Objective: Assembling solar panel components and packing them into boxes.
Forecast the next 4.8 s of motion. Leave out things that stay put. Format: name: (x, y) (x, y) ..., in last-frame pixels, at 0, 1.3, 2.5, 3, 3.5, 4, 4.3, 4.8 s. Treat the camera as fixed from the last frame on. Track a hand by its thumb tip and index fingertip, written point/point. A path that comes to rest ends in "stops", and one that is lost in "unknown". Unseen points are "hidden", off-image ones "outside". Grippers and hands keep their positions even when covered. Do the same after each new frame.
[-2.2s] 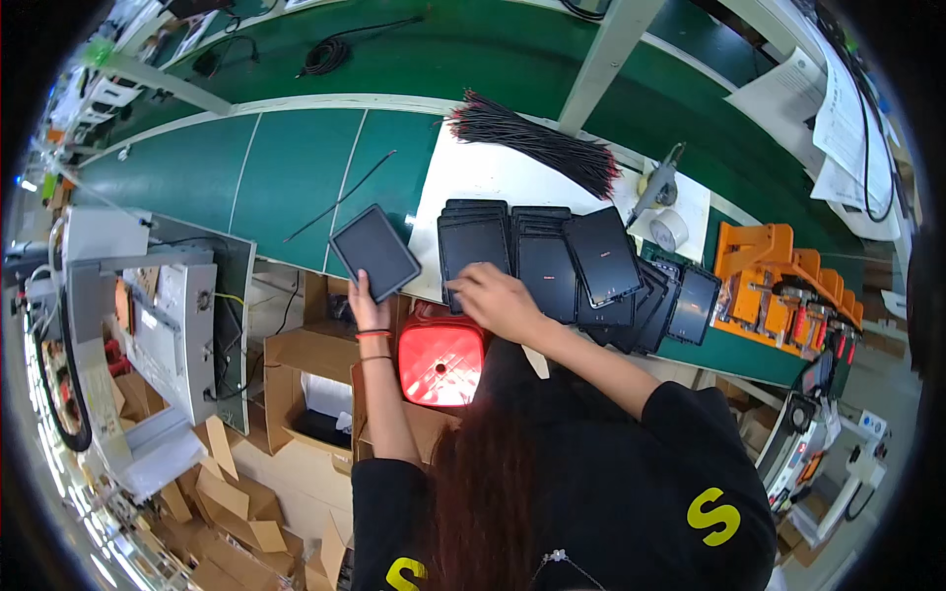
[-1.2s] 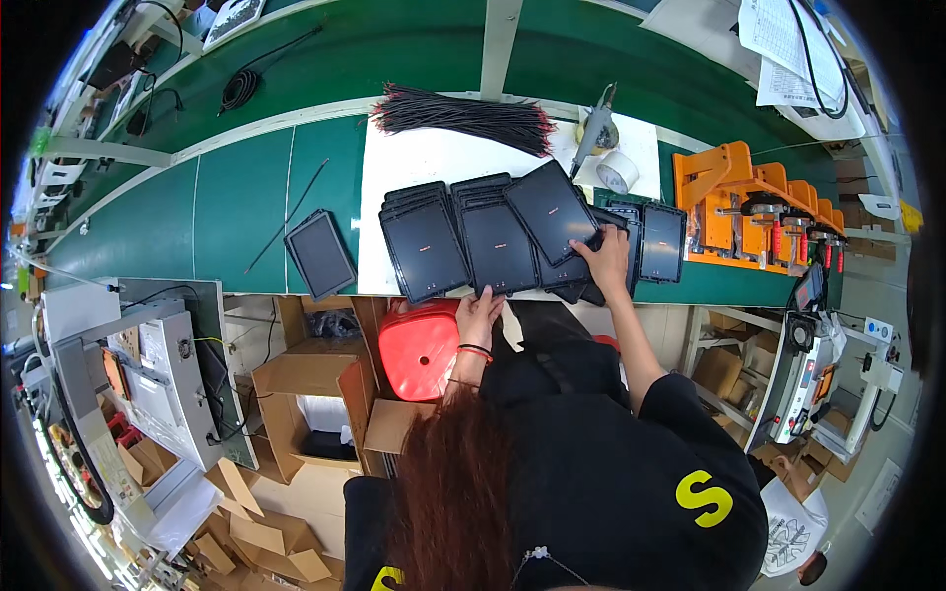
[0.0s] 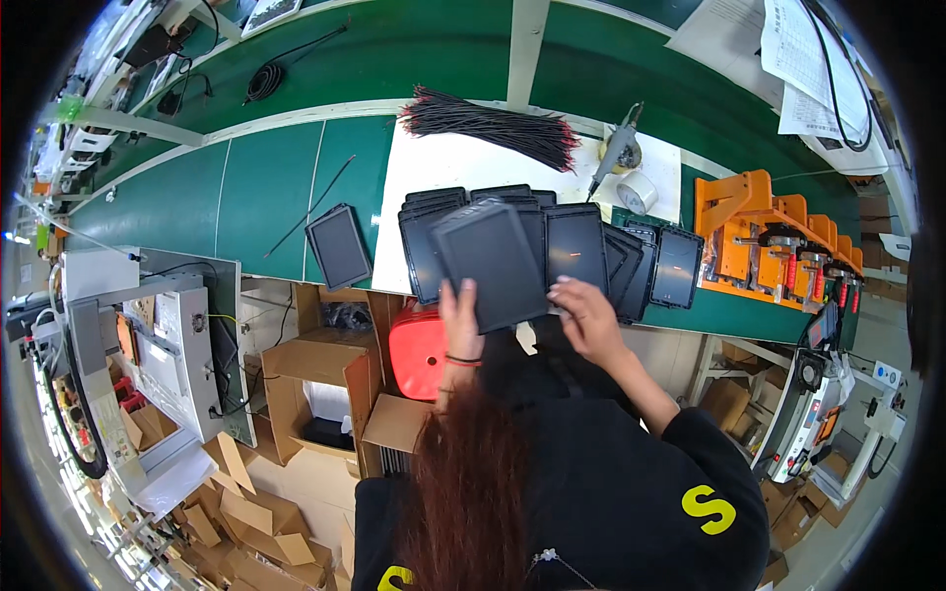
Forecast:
black solar panel: (492, 266) (339, 255) (339, 255) hidden hidden hidden hidden hidden
black solar panel: (575, 248) (587, 246) (451, 237) (345, 259) (339, 263) (338, 250) stops
black solar panel: (426, 254) (447, 247) hidden hidden hidden hidden hidden hidden
black solar panel: hidden (517, 253) (517, 253) (517, 253) (517, 253) (515, 256) (517, 250) (463, 239)
left hand: (461, 281)/(455, 267) (432, 280)/(417, 282) (436, 237)/(412, 233) (325, 251)/(315, 254) (339, 260)/(312, 256) (333, 239)/(301, 250) (331, 232)/(301, 247) (425, 266)/(417, 259)
right hand: (563, 312)/(555, 296) (609, 274)/(615, 276) (469, 229)/(491, 212) (365, 248)/(372, 225) (524, 273)/(555, 251) (531, 287)/(557, 274) (533, 283)/(557, 273) (475, 278)/(464, 254)

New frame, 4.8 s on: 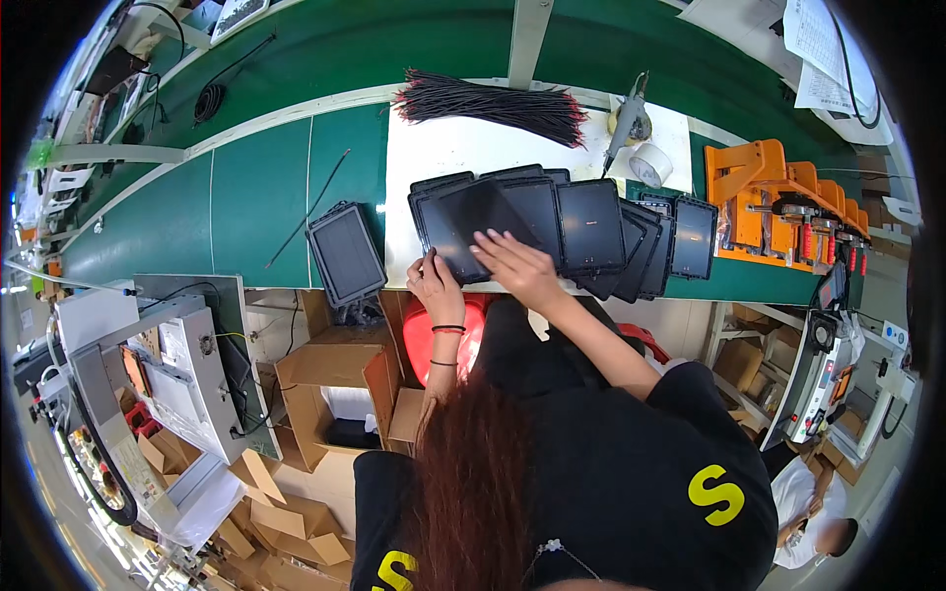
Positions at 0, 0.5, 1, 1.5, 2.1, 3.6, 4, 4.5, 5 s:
black solar panel: (480, 229) (459, 226) (410, 217) (366, 157) stops
black solar panel: (535, 219) (535, 219) (535, 219) (535, 219) (526, 229) (448, 215) (424, 199) (438, 218) (381, 128)
black solar panel: hidden hidden hidden (456, 234) (454, 232) hidden (452, 178) (434, 176) (442, 199)
left hand: (439, 259)/(429, 252) (450, 233)/(422, 243) (400, 220)/(376, 209) (353, 166)/(327, 155) (427, 236)/(417, 242) (435, 223)/(426, 223) (418, 217)/(401, 200) (444, 230)/(412, 205) (421, 188)/(399, 192)
right hand: (496, 268)/(482, 245) (493, 242)/(504, 215) (432, 213)/(454, 179) (387, 147)/(395, 143) (548, 260)/(573, 245) (470, 208)/(496, 183) (454, 197)/(471, 170) (460, 222)/(467, 192) (390, 118)/(419, 113)

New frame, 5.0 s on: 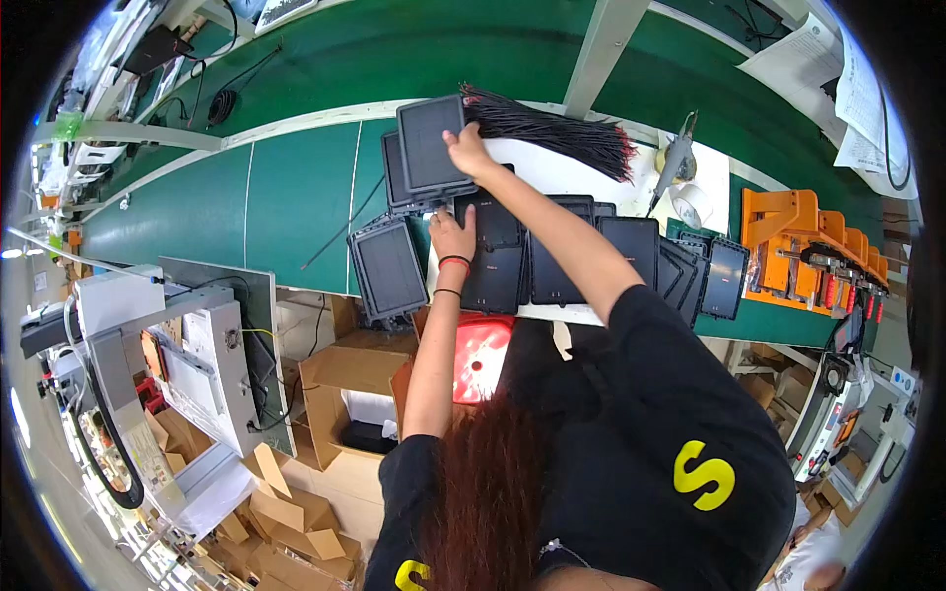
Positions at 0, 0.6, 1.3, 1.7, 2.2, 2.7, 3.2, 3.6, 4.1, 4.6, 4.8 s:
black solar panel: (488, 219) (481, 230) (474, 283) (485, 266) hidden hidden hidden hidden hidden hidden hidden
black solar panel: (630, 253) (630, 253) (634, 250) (518, 248) (431, 200) (416, 173) stops
black solar panel: (560, 262) (560, 262) (560, 262) (560, 262) (560, 262) (556, 256) (572, 250) (552, 243) (518, 247) (479, 222) (455, 207)
black solar panel: (492, 279) (492, 279) (492, 279) (492, 279) (492, 279) (492, 279) (486, 266) (507, 263) (477, 253) hidden hidden
left hand: (468, 206)/(444, 207) (461, 234)/(457, 219) (457, 284)/(449, 275) (478, 276)/(486, 256) (408, 202)/(397, 194) (395, 179)/(372, 166) (482, 278)/(453, 274) (499, 272)/(484, 256) (489, 272)/(495, 251) (456, 231)/(466, 215) (433, 216)/(438, 203)
right hand: (443, 132)/(470, 130) (549, 187)/(563, 187) (646, 272)/(658, 261) (533, 297)/(520, 264) (527, 279)/(520, 257) (562, 262)/(605, 238) (576, 252)/(593, 238) (561, 253)/(561, 227) (536, 279)/(531, 249) (515, 206)/(517, 176) (490, 188)/(489, 166)

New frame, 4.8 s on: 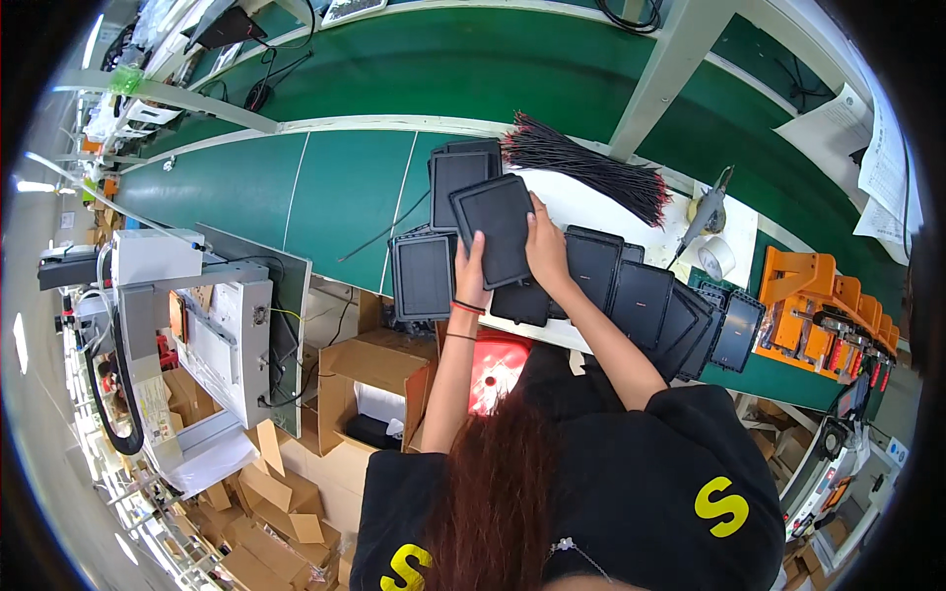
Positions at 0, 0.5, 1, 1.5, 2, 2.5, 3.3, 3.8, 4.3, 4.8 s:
black solar panel: (495, 229) (461, 185) stops
small black solar panel: hidden (524, 282) (516, 276) (512, 280) (518, 271) (520, 275) (371, 211) (383, 196) stops
black solar panel: (593, 270) (593, 270) (581, 276) (574, 276) (565, 278) (581, 270) (581, 270) (578, 271) (560, 258) (570, 236)
left hand: (473, 234)/(479, 222) (434, 187)/(421, 181) (523, 287)/(486, 277) (510, 283)/(500, 270) (522, 275)/(516, 262) (502, 270)/(516, 269) (350, 199)/(341, 212) (411, 221)/(389, 212) (532, 283)/(500, 276) (514, 270)/(503, 274)
right hand: (530, 216)/(533, 195) (525, 200)/(527, 190) (580, 295)/(612, 285) (583, 292)/(608, 281) (568, 290)/(600, 258) (512, 303)/(518, 281) (605, 282)/(610, 270) (584, 291)/(623, 273) (569, 275)/(606, 251) (570, 265)/(577, 243)

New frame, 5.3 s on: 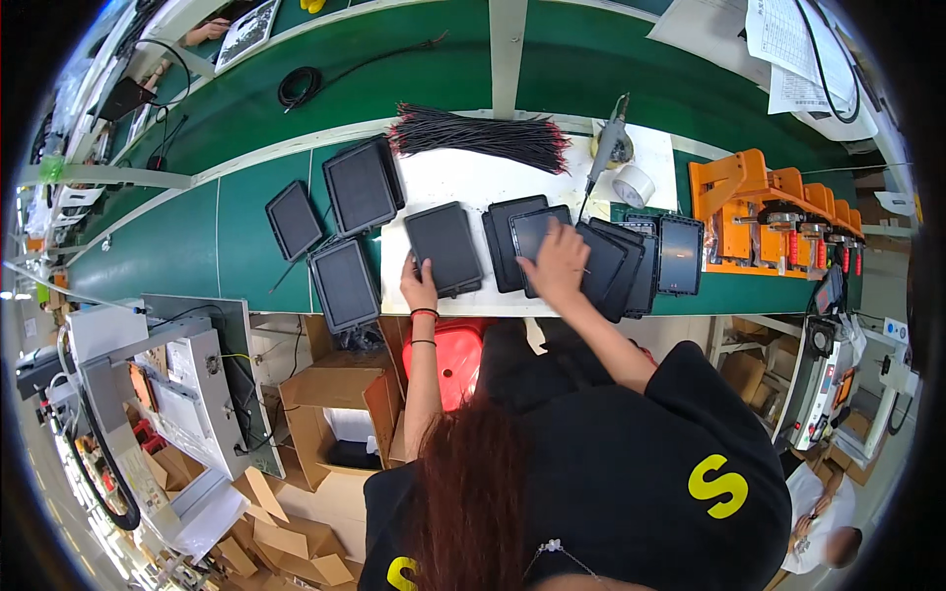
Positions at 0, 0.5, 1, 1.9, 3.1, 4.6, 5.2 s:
black solar panel: (443, 247) (420, 254) (420, 254) (420, 254) hidden hidden hidden
black solar panel: (541, 244) (527, 250) (569, 221) (533, 238) (416, 256) stops
black solar panel: (506, 241) (516, 240) (525, 239) (494, 231) hidden hidden hidden
black solar panel: hidden hidden (574, 283) (577, 274) (507, 245) (526, 244) (493, 230)
left hand: (424, 260)/(411, 250) (486, 248)/(481, 236) (502, 236)/(489, 233) (522, 234)/(513, 229) (441, 258)/(430, 245) (473, 264)/(490, 251) (484, 238)/(477, 230)
right hand: (521, 262)/(549, 228) (541, 252)/(569, 228) (563, 211)/(579, 195) (582, 272)/(617, 251) (476, 237)/(494, 220) (487, 265)/(497, 240) (516, 230)/(526, 217)

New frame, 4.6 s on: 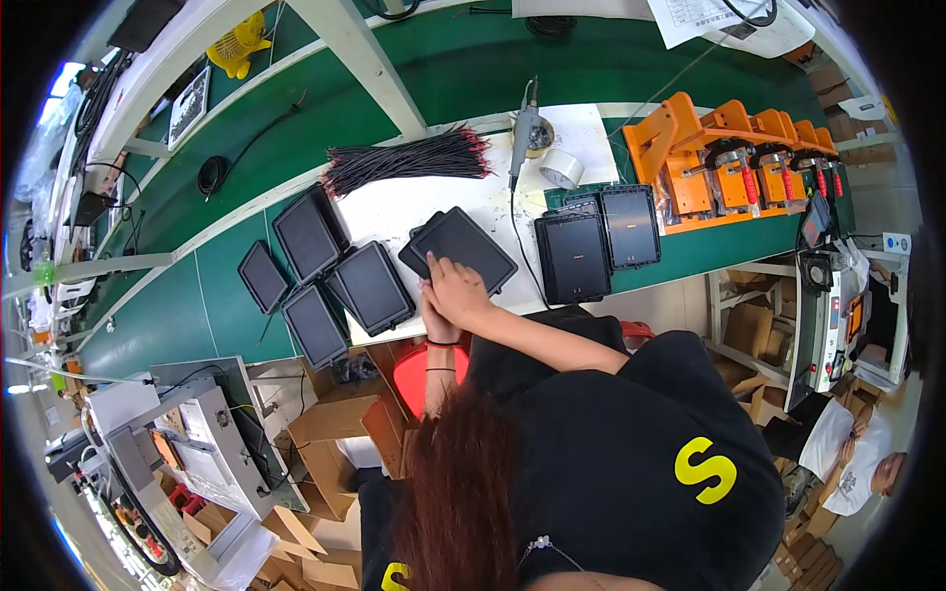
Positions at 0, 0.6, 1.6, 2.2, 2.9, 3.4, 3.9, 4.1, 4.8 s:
black solar panel: (464, 254) (436, 247) (448, 253) (448, 253) (448, 253) hidden hidden hidden hidden
black solar panel: (572, 256) (572, 256) (598, 262) (560, 254) (568, 262) (448, 256) (433, 260) stops
black solar panel: hidden hidden hidden hidden hidden (559, 258) (566, 260) (598, 256) (575, 242)
left hand: (421, 284)/(435, 268) (428, 257)/(424, 250) (564, 276)/(538, 252) (536, 254)/(533, 254) (539, 254)/(547, 263) (431, 256)/(420, 252) (418, 262)/(391, 254) (468, 261)/(452, 245) (546, 242)/(542, 240)
right hand: (428, 283)/(434, 257) (456, 242)/(466, 226) (621, 275)/(625, 271) (559, 277)/(582, 243) (592, 266)/(605, 261) (573, 269)/(594, 248) (577, 270)/(593, 261) (609, 269)/(616, 250) (570, 267)/(574, 234)

